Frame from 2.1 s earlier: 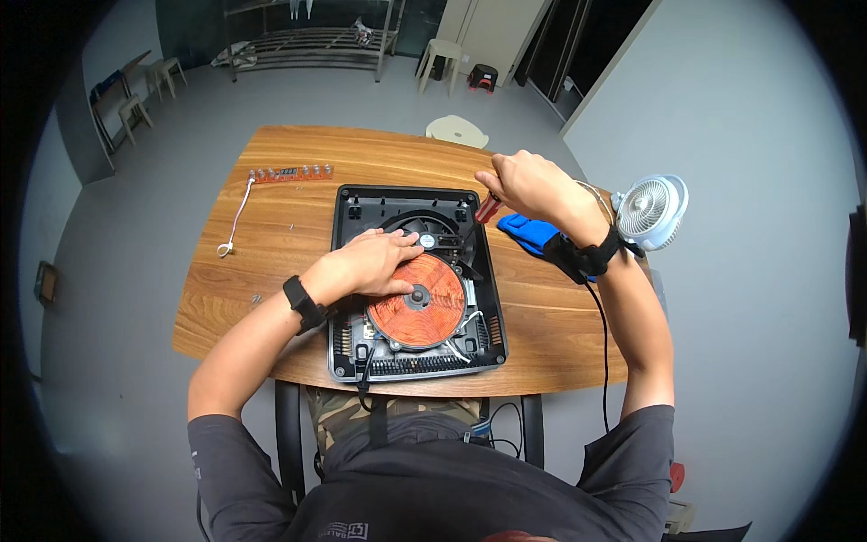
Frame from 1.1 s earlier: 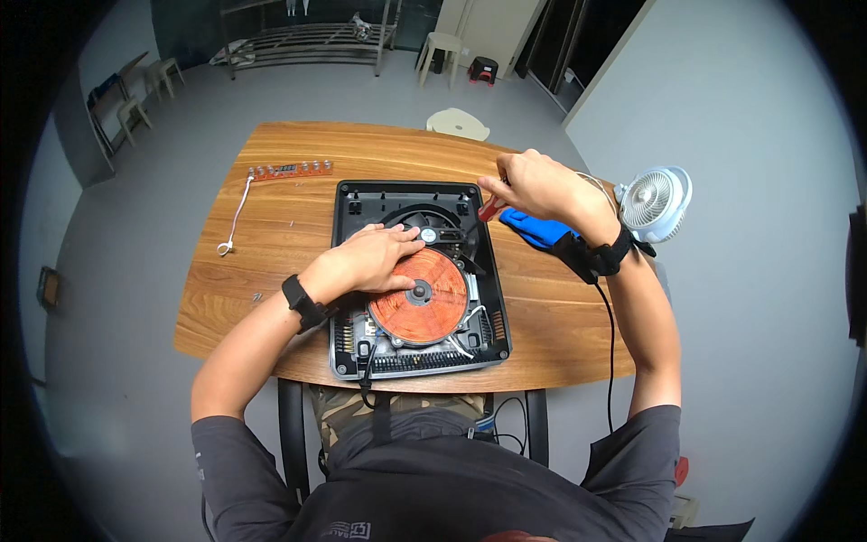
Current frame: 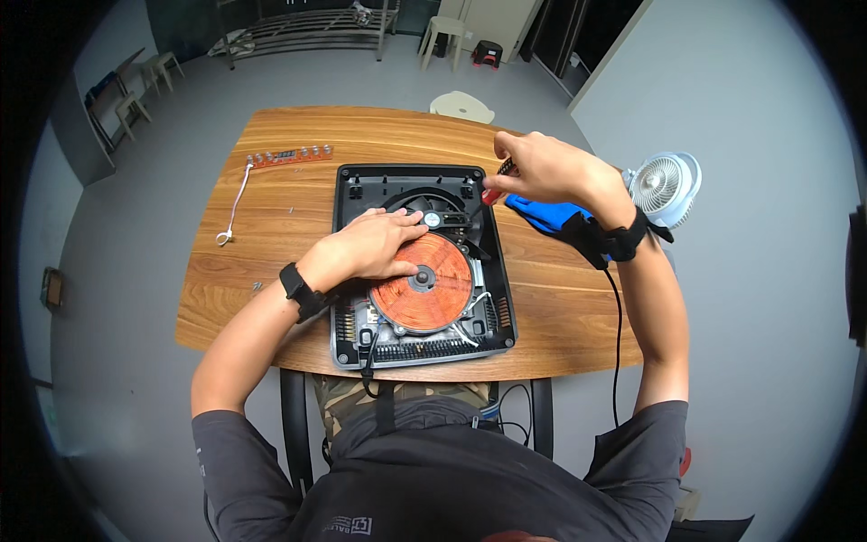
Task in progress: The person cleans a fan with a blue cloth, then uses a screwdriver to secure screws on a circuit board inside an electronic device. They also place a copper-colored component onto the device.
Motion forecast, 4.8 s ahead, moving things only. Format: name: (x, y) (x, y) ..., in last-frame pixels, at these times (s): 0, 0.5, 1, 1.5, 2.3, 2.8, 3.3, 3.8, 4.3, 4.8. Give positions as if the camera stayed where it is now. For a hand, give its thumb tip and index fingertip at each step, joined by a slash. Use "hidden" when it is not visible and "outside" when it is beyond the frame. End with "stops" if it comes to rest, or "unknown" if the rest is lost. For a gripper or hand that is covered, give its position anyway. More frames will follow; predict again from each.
red and black screwdriver: (492, 194) (487, 192) (479, 192) (481, 194) (478, 194) (484, 190) (431, 194) stops
small silver screw: (291, 210) (291, 210) (289, 209) hidden hidden (341, 211) (362, 230) (372, 230) stops
left hand: (414, 272)/(421, 227) (410, 258)/(414, 224) (283, 208)/(283, 197) (290, 208)/(288, 207) (289, 207)/(287, 203) (335, 214)/(338, 204) (356, 230)/(355, 217) (366, 228)/(369, 224) (365, 228)/(371, 224) (371, 233)/(372, 225)
right hand: (492, 174)/(514, 166) (492, 178)/(506, 168) (480, 178)/(490, 164) (482, 180)/(493, 169) (480, 181)/(488, 169) (482, 177)/(495, 160) (443, 189)/(453, 159) stops

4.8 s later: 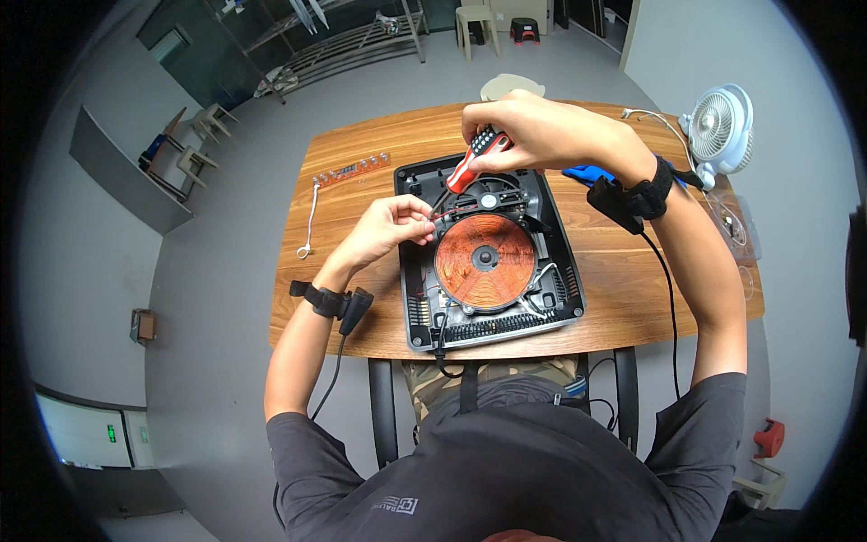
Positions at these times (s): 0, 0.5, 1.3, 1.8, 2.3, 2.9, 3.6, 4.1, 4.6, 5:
red and black screwdriver: (462, 176) (464, 176) (469, 177) (468, 170) (460, 166) (451, 168) (446, 172) (450, 173) (448, 176) (441, 171)
left hand: (430, 225)/(432, 217) (431, 228)/(430, 221) (433, 225)/(433, 219) (435, 226)/(437, 208) (450, 222)/(448, 201) (450, 223)/(450, 205) (452, 222)/(451, 205) (452, 221)/(451, 206) (469, 247)/(453, 212) (470, 250)/(453, 215)
right hand: (471, 168)/(479, 139) (474, 166)/(480, 140) (479, 167)/(485, 144) (479, 157)/(483, 132) (470, 160)/(469, 137) (459, 164)/(459, 142) (453, 165)/(453, 142) (439, 154)/(459, 132) (437, 156)/(449, 137) (438, 146)/(440, 128)

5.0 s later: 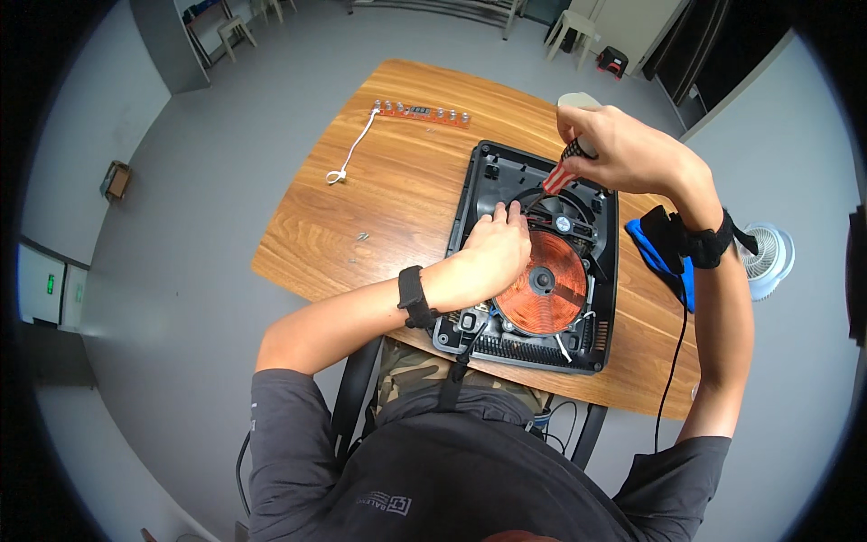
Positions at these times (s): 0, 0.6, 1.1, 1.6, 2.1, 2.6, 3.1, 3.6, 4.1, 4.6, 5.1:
right hand: (567, 155)/(577, 138) (558, 152)/(571, 138) (557, 150)/(568, 136) (555, 144)/(572, 138) (549, 148)/(569, 134) (549, 147)/(561, 136) (549, 139)/(563, 137) (545, 152)/(567, 138) (546, 160)/(561, 146) (561, 152)/(570, 136) (545, 153)/(567, 138)

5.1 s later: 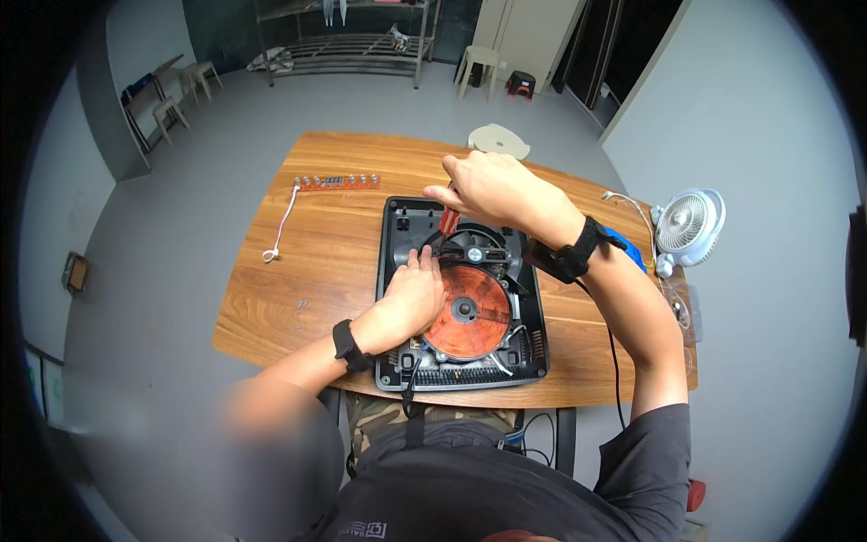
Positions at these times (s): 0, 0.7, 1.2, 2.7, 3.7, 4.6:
red and black screwdriver: (448, 221) (450, 222) (449, 224) (444, 234) (444, 240) (455, 226)
left hand: (441, 294)/(429, 259) (443, 294)/(431, 258) (443, 294)/(430, 257) (435, 293)/(428, 261) (370, 282)/(370, 265) (378, 300)/(385, 291)
right hand: (438, 196)/(457, 177) (445, 209)/(452, 190) (444, 208)/(456, 192) (437, 229)/(457, 209) (442, 229)/(437, 213) (463, 237)/(466, 209)

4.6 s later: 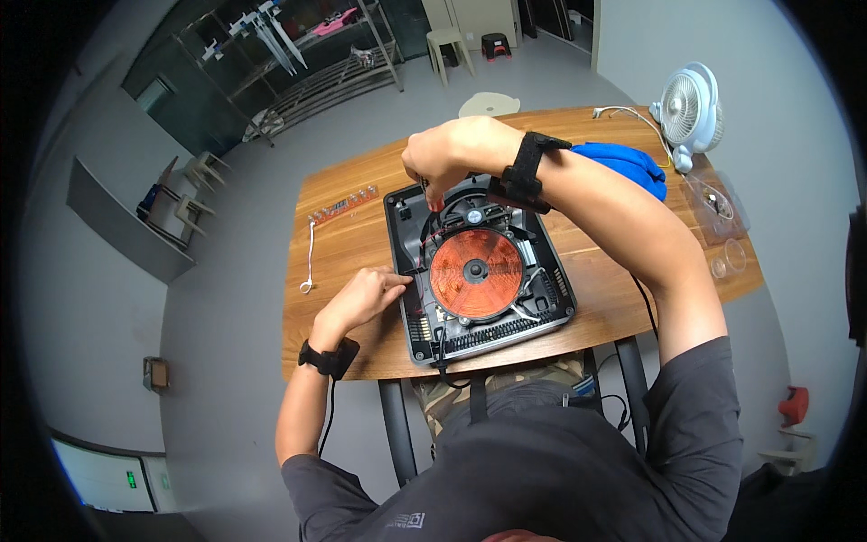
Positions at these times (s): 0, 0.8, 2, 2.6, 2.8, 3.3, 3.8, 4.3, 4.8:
red and black screwdriver: (433, 201) (410, 181) (579, 218) (580, 222) (582, 222) (580, 223) (578, 221) (574, 218) (570, 220)
orange circuit board with white cable: (344, 205) (344, 205) (344, 205) (345, 211) (348, 209) (348, 211) (322, 184) (416, 193) (457, 192)
left hand: (401, 290)/(407, 281) (403, 288)/(406, 282) (369, 276)/(371, 260) (329, 225)/(325, 202) (342, 220)/(342, 200) (342, 217)/(341, 207) (316, 194)/(314, 184) (406, 205)/(402, 191) (451, 203)/(447, 187)
right hand: (443, 207)/(439, 182) (414, 183)/(414, 158) (578, 232)/(596, 224) (581, 238)/(597, 230) (582, 238)/(598, 231) (581, 237)/(597, 230) (578, 235)/(595, 228) (574, 233)/(590, 224) (571, 236)/(585, 226)

